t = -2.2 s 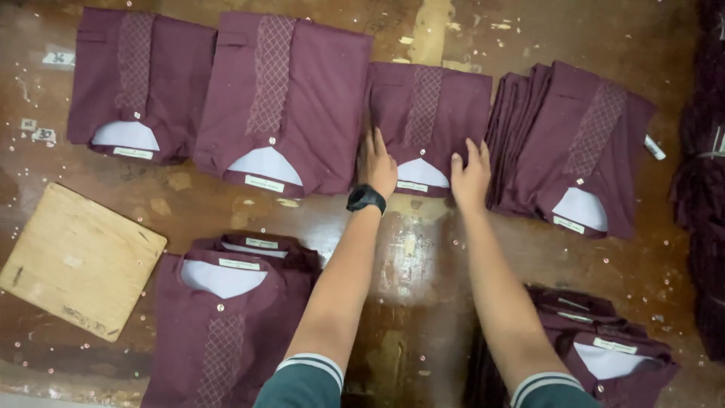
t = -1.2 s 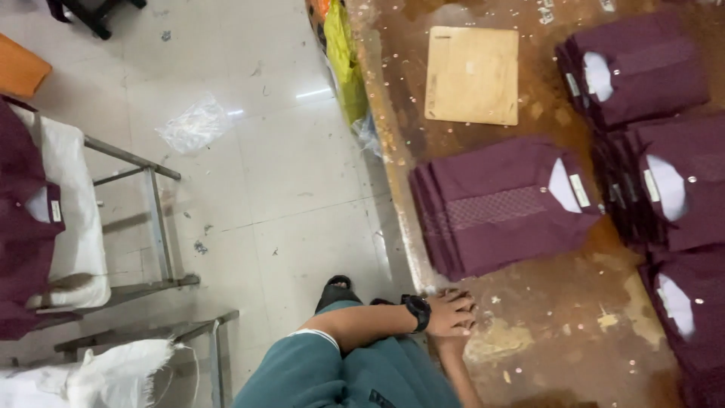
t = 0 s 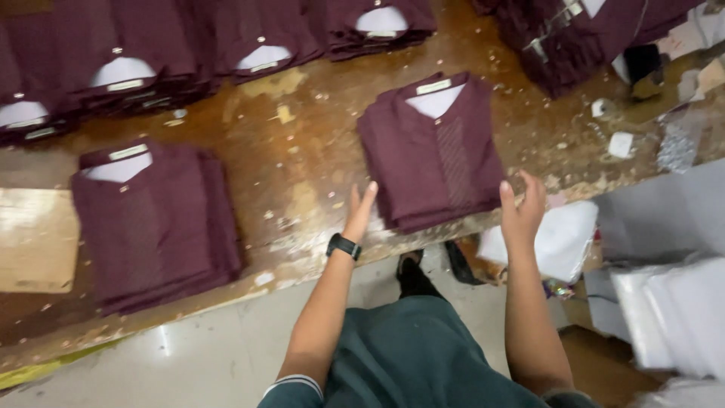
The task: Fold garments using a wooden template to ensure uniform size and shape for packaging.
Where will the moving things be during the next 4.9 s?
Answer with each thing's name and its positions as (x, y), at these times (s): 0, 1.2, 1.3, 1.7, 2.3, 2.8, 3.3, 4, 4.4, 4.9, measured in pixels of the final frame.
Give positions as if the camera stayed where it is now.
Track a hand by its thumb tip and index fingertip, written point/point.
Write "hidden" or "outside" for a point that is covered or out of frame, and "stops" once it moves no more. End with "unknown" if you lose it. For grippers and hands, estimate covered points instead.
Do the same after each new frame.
stack of folded maroon shirts: (434, 153) (516, 160) (516, 158) (527, 152) stops
stack of folded maroon shirts: (156, 227) (156, 227) (156, 227) (156, 227) (156, 227) (153, 223) (179, 220) (405, 158) (413, 156) (413, 156)
left hand: (374, 184)/(355, 184) (505, 120)/(482, 132) (508, 120)/(487, 131) (464, 133)/(436, 145) (86, 217)/(73, 208) (53, 234)/(70, 244) (101, 212)/(115, 220) (363, 155)/(357, 156) (365, 156)/(360, 161) (145, 170)/(154, 179)
right hand: (505, 183)/(520, 170) (575, 109)/(579, 119) (574, 109)/(577, 115) (573, 99)/(585, 85) (227, 225)/(237, 205) (119, 215)/(166, 198) (181, 213)/(207, 196) (423, 132)/(439, 126) (434, 130)/(447, 128) (311, 130)/(317, 124)

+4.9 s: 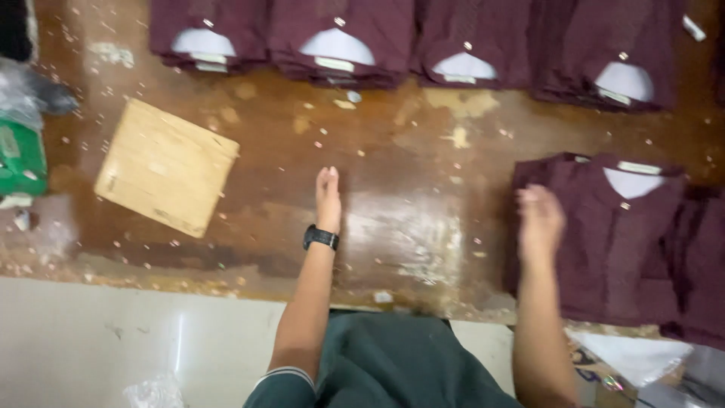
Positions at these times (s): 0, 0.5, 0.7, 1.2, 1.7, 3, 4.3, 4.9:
stack of folded maroon shirts: (343, 40) (343, 40) (343, 40) outside (330, 111) (334, 235) (297, 223) (305, 223)
left hand: (334, 168)/(325, 169) (255, 72)/(257, 87) (255, 32)/(259, 53) (292, 31)/(296, 36) (287, 144)/(292, 141) (300, 167)/(294, 149) (288, 249)/(289, 223) (306, 262)/(311, 242)
right hand: (527, 195)/(532, 189) (402, 81)/(405, 92) (397, 29)/(400, 53) (369, 17)/(394, 21) (352, 131)/(380, 124) (351, 207)/(366, 179) (327, 258)/(333, 222) (318, 291)/(313, 245)

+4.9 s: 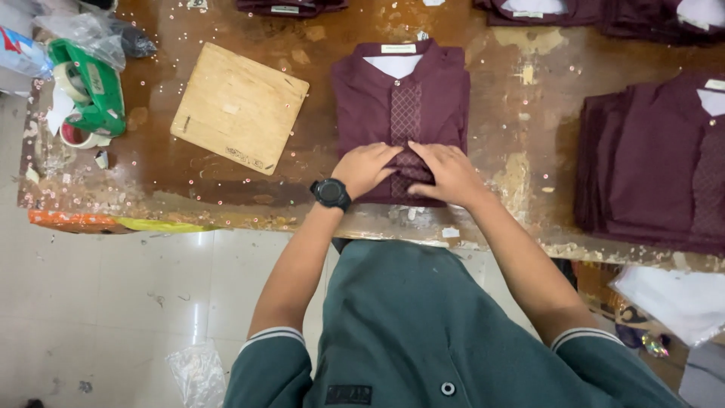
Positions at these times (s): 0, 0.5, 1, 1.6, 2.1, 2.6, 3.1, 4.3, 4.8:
left hand: (394, 170)/(401, 149) (387, 201)/(399, 147) (381, 180)/(398, 146) (391, 195)/(401, 158) (387, 188)/(403, 157) (388, 185)/(403, 158) (387, 185)/(401, 158) (385, 193)/(404, 158) (411, 164)/(418, 149)
right hand: (411, 193)/(409, 144) (414, 178)/(406, 148) (407, 205)/(403, 175) (421, 191)/(404, 166) (416, 196)/(405, 177) (407, 192)/(396, 183) (401, 209)/(388, 197) (403, 206)/(411, 177) (425, 146)/(437, 125)

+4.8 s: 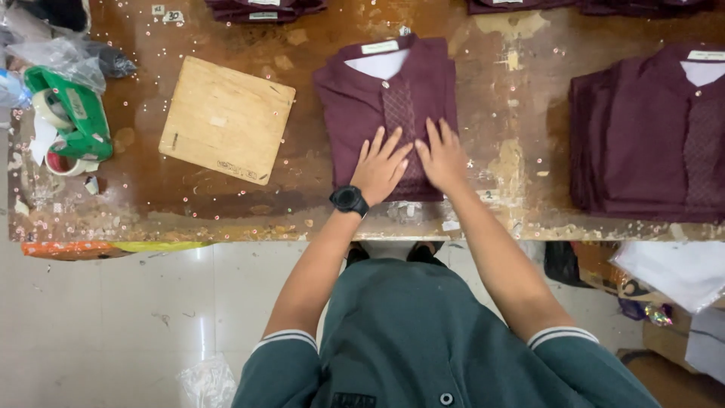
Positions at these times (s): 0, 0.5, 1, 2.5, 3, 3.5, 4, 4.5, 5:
stack of folded maroon shirts: (390, 117) (401, 123) (396, 125) (424, 156) (415, 167) (415, 149) (402, 10) (304, 35) (304, 35)
left hand: (406, 163)/(411, 146) (413, 154)/(411, 130) (340, 121)/(312, 129) (380, 145)/(355, 134) (408, 178)/(386, 187) (379, 100)/(363, 97) outside (245, 112)/(209, 114) (349, 362)/(325, 383)
right hand: (418, 143)/(428, 121) (429, 147)/(437, 122) (456, 120)/(463, 120) (461, 143)/(451, 139) (423, 122)/(426, 104) (436, 100)/(441, 109) outside (327, 4)/outside (423, 289)/(411, 286)

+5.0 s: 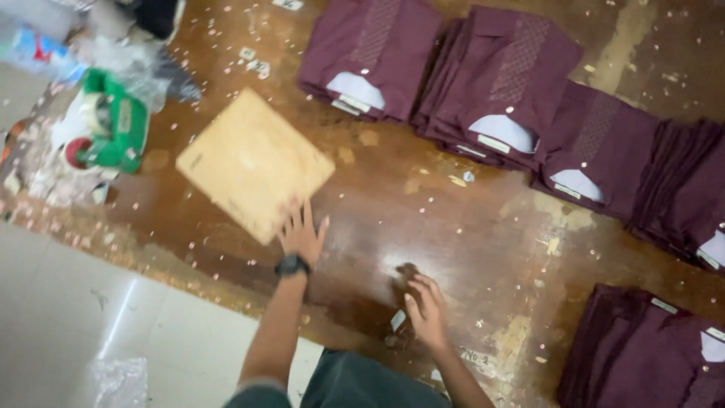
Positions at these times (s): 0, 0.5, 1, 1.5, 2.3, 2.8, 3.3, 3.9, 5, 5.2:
single maroon shirt: hidden (50, 192) (50, 192) (50, 192) (118, 146) (335, 174) (364, 310) (512, 175) (503, 199) (509, 201)
left hand: (327, 221)/(306, 198) (350, 256)/(351, 229) (159, 260)/(146, 251) (52, 208)/(43, 200) (41, 141)/(47, 142) (270, 121)/(276, 122) (368, 160)/(367, 168) (405, 66)/(414, 46) (548, 112)/(565, 99) (529, 107)/(545, 88)
right hand: (407, 295)/(408, 282) (365, 251)/(372, 235) (259, 252)/(261, 241) (85, 134)/(99, 129) (312, 164)/(316, 156) (364, 292)/(370, 289) outside (543, 72)/(574, 59) (514, 247)/(536, 262) (497, 274)/(521, 287)

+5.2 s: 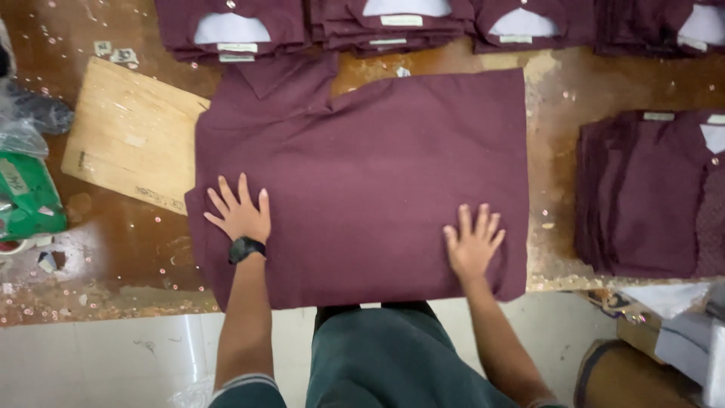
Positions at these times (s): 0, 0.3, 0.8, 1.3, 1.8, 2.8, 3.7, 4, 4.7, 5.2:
wooden folding board: (136, 136) (136, 136) (136, 136) (176, 141) (173, 150) (250, 244) (247, 220) stops
single maroon shirt: (362, 190) (363, 202) (369, 198) (369, 198) (369, 198) (369, 198) (369, 198) (369, 198) (377, 223) (385, 201)
left hand: (264, 193)/(242, 176) (265, 206)/(247, 192) (164, 202)/(137, 213) (95, 162)/(52, 149) (97, 159)/(52, 152) (193, 284)/(164, 272) (176, 268)/(149, 259) (232, 323)/(218, 311) (261, 381)/(264, 373) (208, 260)/(198, 243)
right hand: (448, 228)/(463, 207) (503, 216)/(524, 199) (381, 249)/(388, 226) (383, 249)/(391, 226) (383, 245)/(391, 223) (376, 275)/(376, 258) (502, 308)/(518, 305) (485, 298)/(504, 299) (481, 305)/(461, 286) (559, 261)/(563, 264)

